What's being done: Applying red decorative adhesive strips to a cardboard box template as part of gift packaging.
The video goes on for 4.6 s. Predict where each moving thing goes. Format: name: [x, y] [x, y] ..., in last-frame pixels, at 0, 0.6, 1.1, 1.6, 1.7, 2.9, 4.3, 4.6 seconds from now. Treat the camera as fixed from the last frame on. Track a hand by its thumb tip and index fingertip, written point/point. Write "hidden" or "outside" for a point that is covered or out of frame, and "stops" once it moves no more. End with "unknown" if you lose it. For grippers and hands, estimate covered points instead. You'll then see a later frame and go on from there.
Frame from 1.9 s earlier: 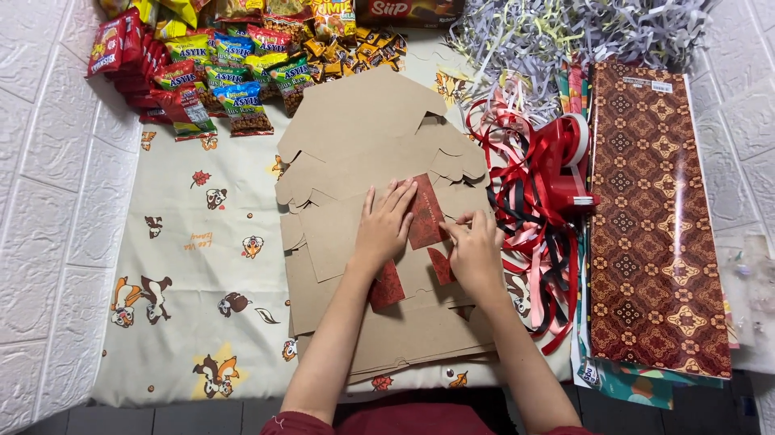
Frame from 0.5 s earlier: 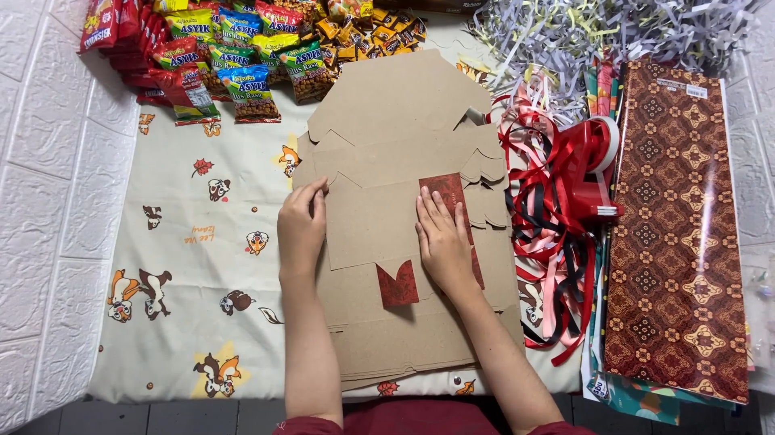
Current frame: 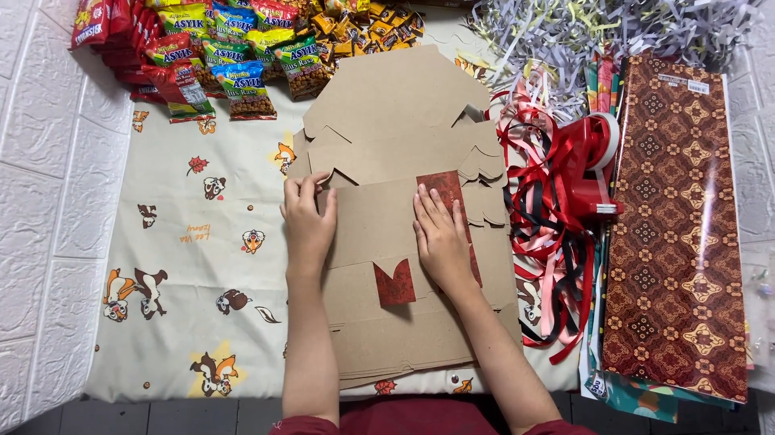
left hand: [333, 194]/[327, 176] [341, 185]/[358, 162] [407, 195]/[392, 163] [419, 193]/[417, 163] [419, 196]/[416, 162] [432, 187]/[417, 155] [411, 210]/[402, 181] [408, 204]/[402, 183]
right hand: [414, 224]/[412, 196] [414, 223]/[414, 196] [415, 224]/[412, 197] [446, 227]/[432, 188] [446, 222]/[432, 189] [382, 259]/[363, 247] [360, 222]/[345, 199] [388, 197]/[385, 166]

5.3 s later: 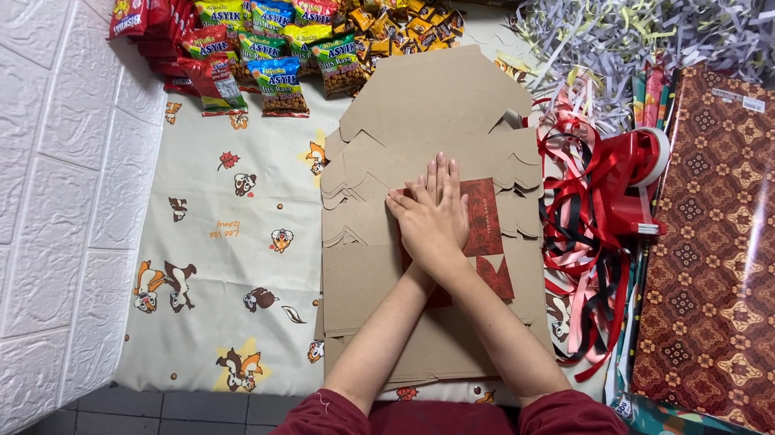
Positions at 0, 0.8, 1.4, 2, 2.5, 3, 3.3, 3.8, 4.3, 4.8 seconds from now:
left hand: [431, 207]/[443, 177] [464, 194]/[453, 161] [465, 204]/[455, 170] [470, 216]/[460, 181] [470, 214]/[460, 179] [471, 212]/[458, 177] [470, 211]/[461, 171] [466, 214]/[472, 177] stops
right hand: [465, 194]/[453, 164] [397, 261]/[410, 261] [517, 233]/[487, 204] [529, 195]/[538, 157] [518, 182]/[546, 152] [492, 197]/[491, 163] [485, 207]/[482, 166] [518, 203]/[496, 172] [507, 208]/[488, 179] [511, 206]/[487, 191]

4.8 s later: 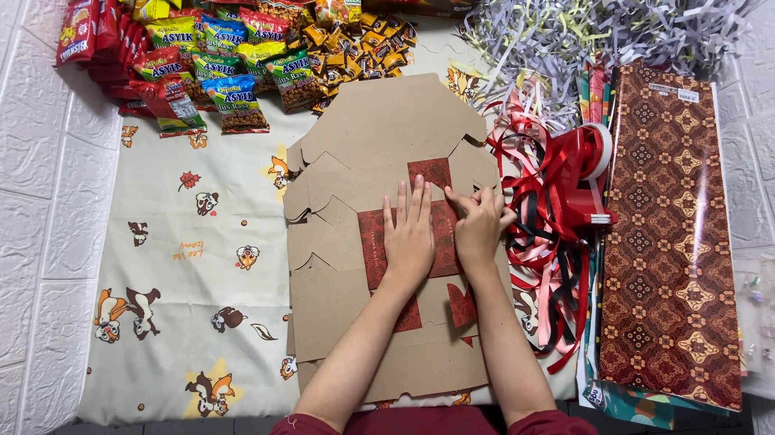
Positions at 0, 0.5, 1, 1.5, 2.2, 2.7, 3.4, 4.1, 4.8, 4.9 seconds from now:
left hand: [426, 221]/[427, 184] [394, 224]/[390, 178] [326, 198]/[319, 170] [314, 182]/[308, 165] [401, 203]/[383, 167] [413, 199]/[389, 168] [402, 199]/[388, 167] [403, 207]/[400, 173] [404, 201]/[400, 180] [405, 201]/[400, 184]
right hand: [471, 209]/[447, 196] [419, 201]/[418, 173] [406, 205]/[410, 174] [407, 205]/[411, 175] [407, 205]/[410, 174] [419, 204]/[409, 174] [363, 205]/[348, 195] [366, 197]/[349, 195] [366, 181]/[349, 184] [374, 175]/[352, 182]

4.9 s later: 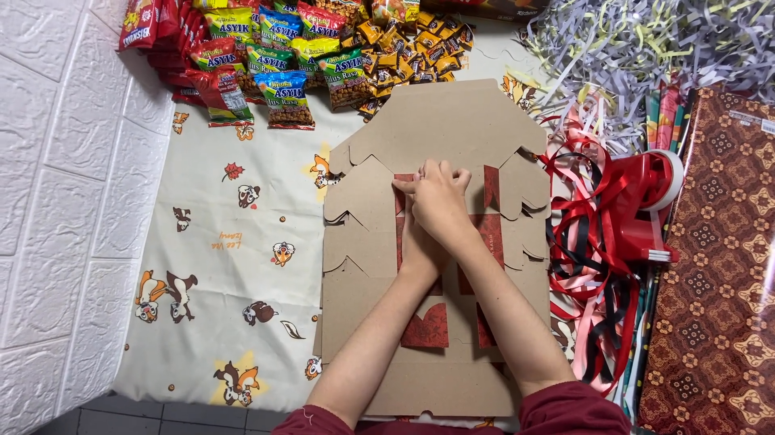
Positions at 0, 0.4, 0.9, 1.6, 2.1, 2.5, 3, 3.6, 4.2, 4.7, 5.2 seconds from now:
brown cardboard box template with red patterned flaps: [448, 237] [448, 238] [448, 242] [446, 241] [442, 244] [434, 270] [441, 278] stops
left hand: [450, 217]/[447, 198] [455, 220]/[442, 191] [458, 215]/[435, 179] [461, 217]/[465, 183] [452, 218]/[458, 186] [448, 245]/[452, 213] [459, 255]/[458, 225] [465, 232]/[471, 197] [466, 232]/[458, 191] [462, 233]/[468, 195] [464, 233]/[469, 195]
right hand: [419, 185]/[395, 189] [414, 192]/[393, 187] [524, 202]/[507, 160] [472, 208]/[476, 173] [516, 216]/[512, 180] [517, 219]/[516, 192] [518, 206]/[541, 174] [514, 199]/[530, 188] [489, 223]/[479, 180] [476, 219]/[473, 179] [518, 218]/[491, 197]

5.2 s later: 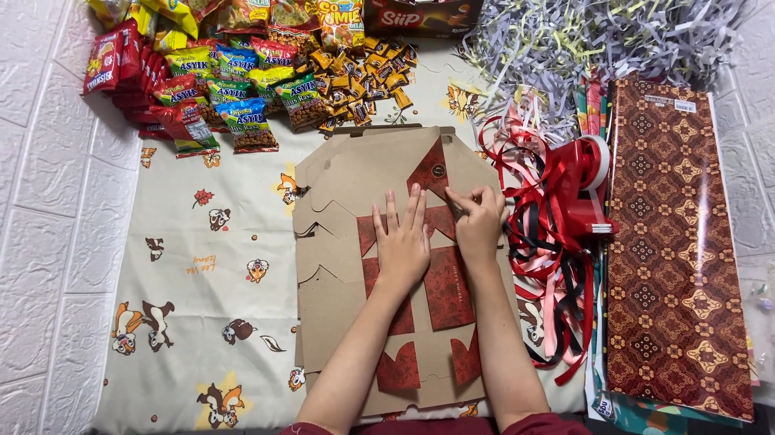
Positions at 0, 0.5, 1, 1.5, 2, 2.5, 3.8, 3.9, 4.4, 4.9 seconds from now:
left hand: [425, 228]/[424, 192] [424, 228]/[424, 192] [425, 228]/[425, 192] [425, 227]/[424, 191] [424, 226]/[423, 191] [423, 224]/[422, 188] [343, 204]/[324, 181] [343, 204]/[323, 182] [342, 204]/[314, 179] [340, 195]/[327, 186]
right hand: [473, 209]/[446, 192] [476, 217]/[445, 195] [468, 211]/[443, 188] [467, 196]/[440, 173] [461, 186]/[437, 159] [458, 180]/[435, 148] [411, 179]/[419, 154] stops

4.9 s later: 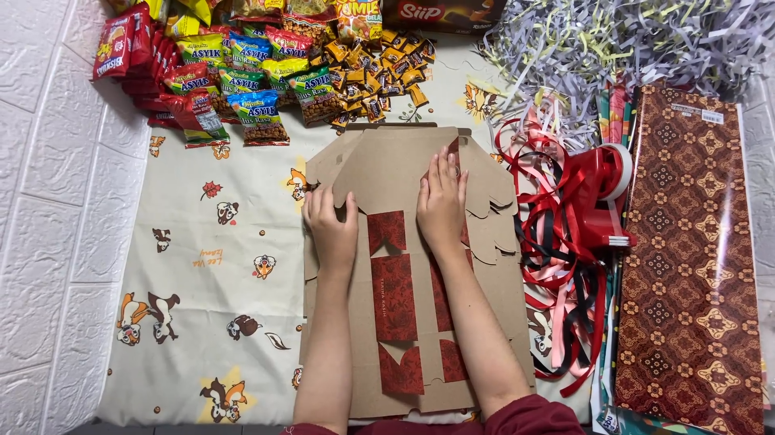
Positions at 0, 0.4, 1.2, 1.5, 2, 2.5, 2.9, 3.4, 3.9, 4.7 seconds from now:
left hand: [351, 196]/[338, 186] [403, 210]/[382, 169] [420, 200]/[402, 169] [414, 196]/[403, 168] [408, 199]/[412, 175] [403, 190]/[402, 170] [412, 198]/[404, 170] [423, 197]/[401, 169] [422, 194]/[401, 162] [383, 207]/[365, 180]
right hand: [424, 181]/[434, 156] [423, 182]/[432, 157] [429, 187]/[431, 158] [401, 202]/[388, 193] [382, 202]/[369, 188] [379, 197]/[364, 180] [384, 190]/[369, 170] [377, 201]/[362, 178] [378, 197]/[365, 171] [380, 188]/[364, 155]

